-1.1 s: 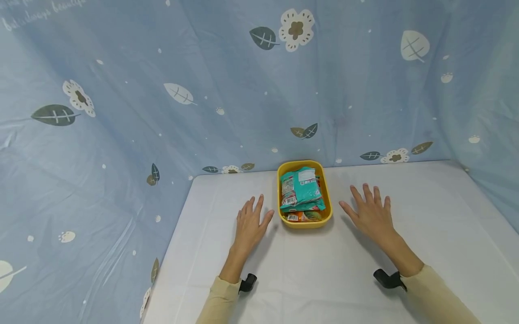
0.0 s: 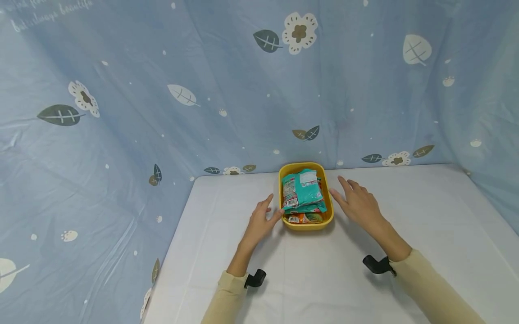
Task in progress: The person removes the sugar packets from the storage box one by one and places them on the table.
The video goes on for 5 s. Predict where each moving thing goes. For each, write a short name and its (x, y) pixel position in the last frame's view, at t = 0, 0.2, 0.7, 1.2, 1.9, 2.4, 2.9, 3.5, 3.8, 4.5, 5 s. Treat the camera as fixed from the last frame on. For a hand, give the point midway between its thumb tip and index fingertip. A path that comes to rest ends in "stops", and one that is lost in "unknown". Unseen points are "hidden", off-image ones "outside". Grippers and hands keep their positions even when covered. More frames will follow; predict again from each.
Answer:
right hand: (336, 185) (333, 184) (325, 182) (319, 178) (310, 178) (306, 180) (302, 183) (301, 185) (301, 185) (302, 182) (304, 180)

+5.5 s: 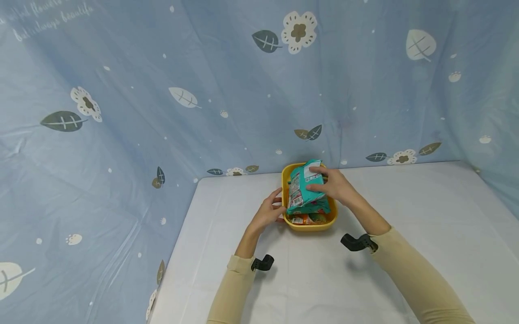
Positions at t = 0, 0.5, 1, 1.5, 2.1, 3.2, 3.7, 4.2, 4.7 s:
teal candy packet: (307, 185) (312, 180) (319, 176) (329, 173) (342, 171) (357, 176) (360, 182) (360, 186) (361, 189)
right hand: (308, 178) (315, 173) (321, 169) (332, 165) (345, 164) (361, 169) (365, 174) (363, 179) (365, 182)

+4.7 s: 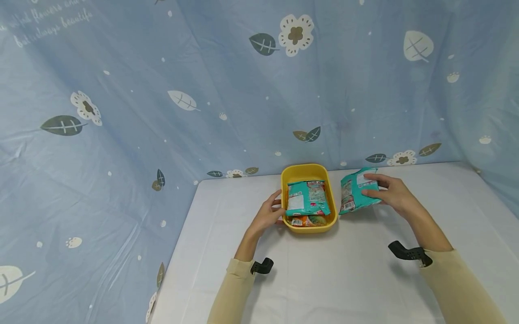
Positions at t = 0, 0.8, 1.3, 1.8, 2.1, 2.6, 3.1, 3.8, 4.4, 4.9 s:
right hand: (364, 183) (370, 191) (371, 194) (372, 197) (372, 197) (372, 199) (372, 200) (374, 200) (374, 200) (368, 200)

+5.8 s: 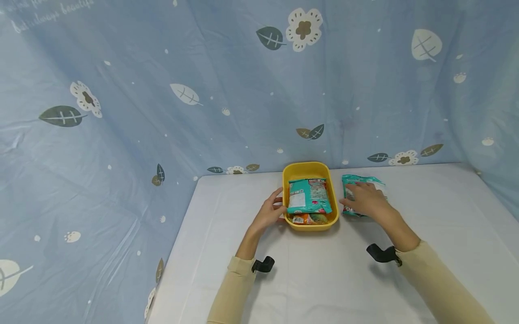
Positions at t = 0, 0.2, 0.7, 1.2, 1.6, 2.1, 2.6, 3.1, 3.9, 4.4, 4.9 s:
right hand: (344, 194) (339, 193) (324, 191) (318, 191) (314, 192) (308, 192) (306, 191) stops

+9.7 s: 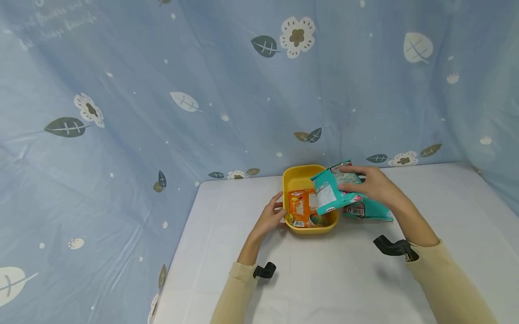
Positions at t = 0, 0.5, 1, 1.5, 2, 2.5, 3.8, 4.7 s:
teal candy packet: (337, 188) (356, 185) (372, 184) (386, 183) (399, 187) (405, 190) (413, 197) (410, 202)
right hand: (338, 177) (358, 174) (377, 172) (391, 174) (406, 179) (415, 181) (423, 188) (420, 198)

